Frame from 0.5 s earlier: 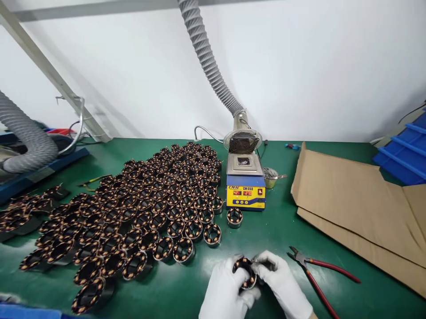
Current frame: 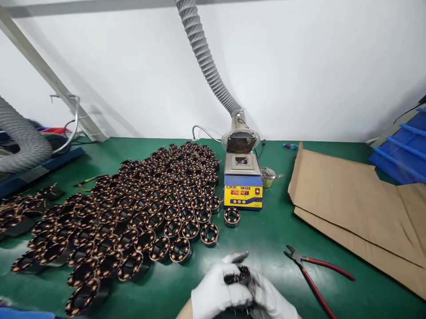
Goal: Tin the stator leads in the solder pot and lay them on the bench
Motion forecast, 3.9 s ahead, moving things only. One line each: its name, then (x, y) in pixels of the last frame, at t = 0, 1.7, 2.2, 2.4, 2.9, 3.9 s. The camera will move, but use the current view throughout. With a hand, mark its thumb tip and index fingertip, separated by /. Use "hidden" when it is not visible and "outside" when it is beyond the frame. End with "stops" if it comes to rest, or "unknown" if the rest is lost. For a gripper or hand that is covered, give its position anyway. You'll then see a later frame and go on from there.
ring stator with copper windings: (240, 284) (253, 276) (248, 286) (253, 285) (250, 291) (251, 296)
right hand: (253, 279)/(240, 268) (261, 258)/(238, 266) (255, 271)/(238, 273) (249, 294)/(245, 265) (237, 296)/(250, 283) (237, 295)/(247, 280)

